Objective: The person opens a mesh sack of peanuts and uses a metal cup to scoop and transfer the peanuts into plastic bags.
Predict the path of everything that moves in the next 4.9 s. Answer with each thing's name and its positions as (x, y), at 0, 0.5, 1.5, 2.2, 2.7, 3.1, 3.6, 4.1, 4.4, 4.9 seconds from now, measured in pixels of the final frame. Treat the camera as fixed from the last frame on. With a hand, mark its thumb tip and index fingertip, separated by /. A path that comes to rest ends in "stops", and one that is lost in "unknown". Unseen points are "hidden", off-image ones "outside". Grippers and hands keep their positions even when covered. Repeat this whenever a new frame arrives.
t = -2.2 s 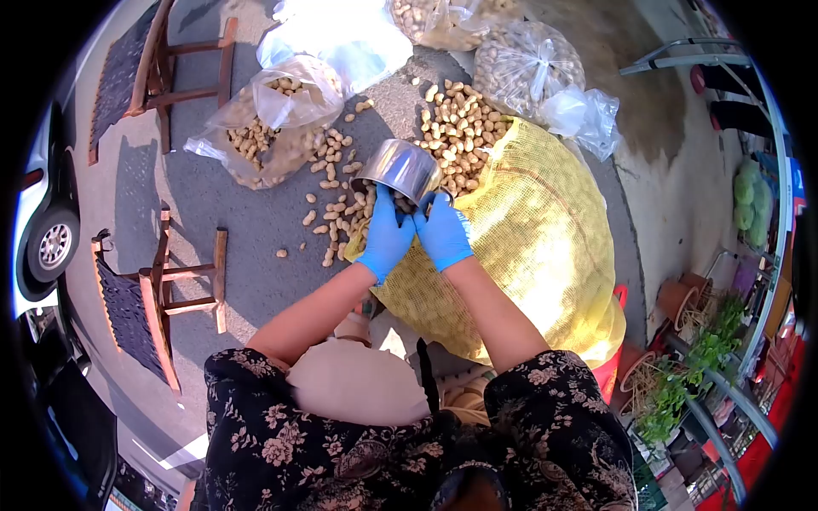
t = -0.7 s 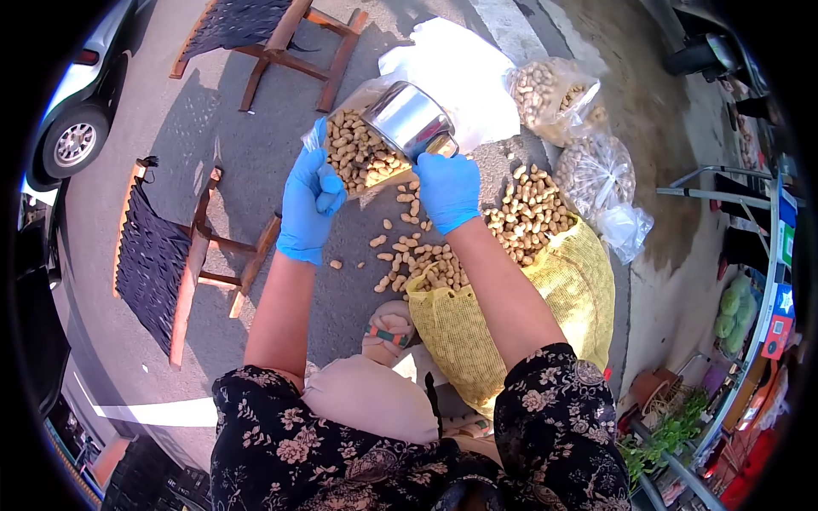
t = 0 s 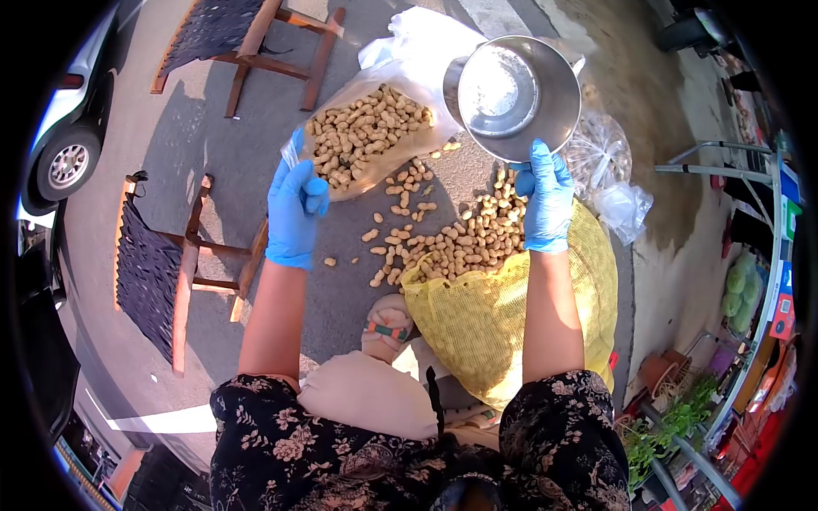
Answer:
metal cup with handle: (514, 98) (561, 219) (555, 224) (515, 287) (484, 300) (518, 289) (514, 276) (512, 246) (452, 152) (378, 110)
open clear plastic bag of peanuts: (367, 134) (363, 133) (363, 133) (363, 133) (363, 133) (363, 133) (363, 133) (375, 135) (355, 142) (343, 141)
yellow mesh sack of peanuts: (511, 313) (511, 313) (548, 324) (544, 318) (546, 315) (524, 307) stops
cupful of peanuts: hidden hidden hidden hidden (472, 306) (511, 284) (512, 276) (509, 243) (452, 153) hidden
left hand: (308, 163)/(310, 135) (443, 219)/(443, 181) (509, 360)/(515, 343) (436, 342)/(415, 328) (461, 318)/(453, 301) (498, 321)/(489, 275) (475, 272)/(469, 250) (334, 138)/(339, 128) (320, 183)/(318, 143) (309, 161)/(304, 122)
right hand: (531, 146)/(524, 160) (570, 246)/(577, 250) (554, 256)/(596, 237) (533, 316)/(548, 292) (493, 330)/(514, 318) (515, 314)/(508, 329) (513, 309)/(516, 307) (522, 281)/(509, 290) (473, 210)/(475, 225) (395, 155)/(398, 161)

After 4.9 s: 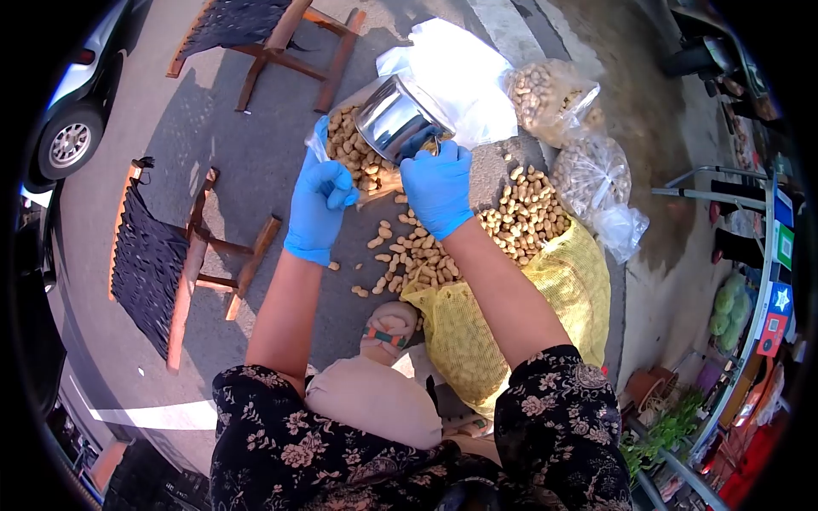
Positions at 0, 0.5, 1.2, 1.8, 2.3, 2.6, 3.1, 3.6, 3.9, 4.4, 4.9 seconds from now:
metal cup with handle: (403, 120) (553, 157) (521, 238) (513, 221) (458, 183) (505, 216) (531, 252) (537, 260) (528, 253) (520, 251) (522, 256)
open clear plastic bag of peanuts: (360, 147) (399, 141) (387, 145) (318, 148) (340, 147) (328, 150) stops
pile of loose peanuts: (479, 236) (479, 236) (479, 236) (479, 236) (479, 236) (479, 236) (485, 264) (481, 252) (487, 256) (460, 244) (470, 246)
left hand: (337, 165)/(331, 124) (387, 141)/(374, 113) (347, 101)/(356, 91) (263, 79)/(266, 80) (310, 105)/(313, 98) (327, 227)/(297, 210) (433, 266)/(438, 248) (443, 214)/(420, 190) (424, 232)/(421, 211) (413, 228)/(404, 215) (429, 339)/(416, 292)
right hand: (416, 166)/(418, 172) (558, 206)/(546, 212) (532, 272)/(523, 282) (526, 255)/(518, 264) (475, 209)/(459, 220) (512, 246)/(498, 256) (536, 286)/(521, 287) (540, 292)/(524, 295) (535, 287)/(519, 289) (527, 285)/(513, 284) (527, 285)/(510, 292)

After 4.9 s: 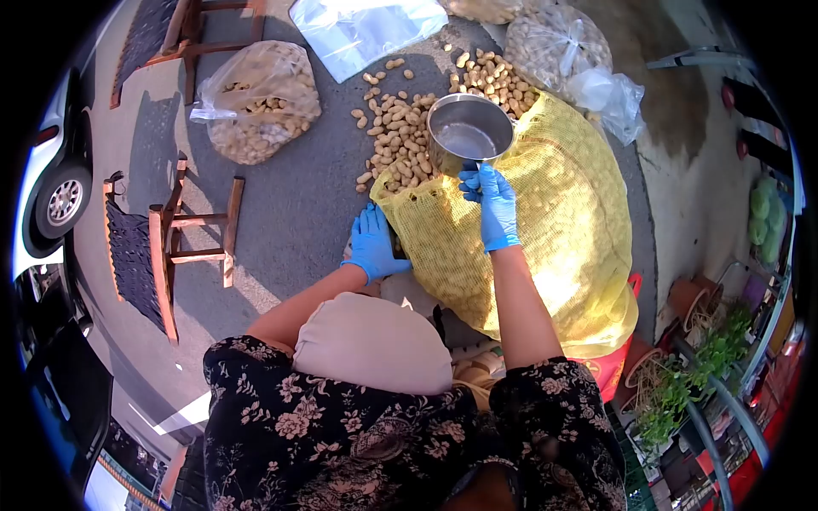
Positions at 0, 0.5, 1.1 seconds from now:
left hand: (406, 257)/(379, 209) (407, 232)/(393, 209) (384, 157)/(382, 147)

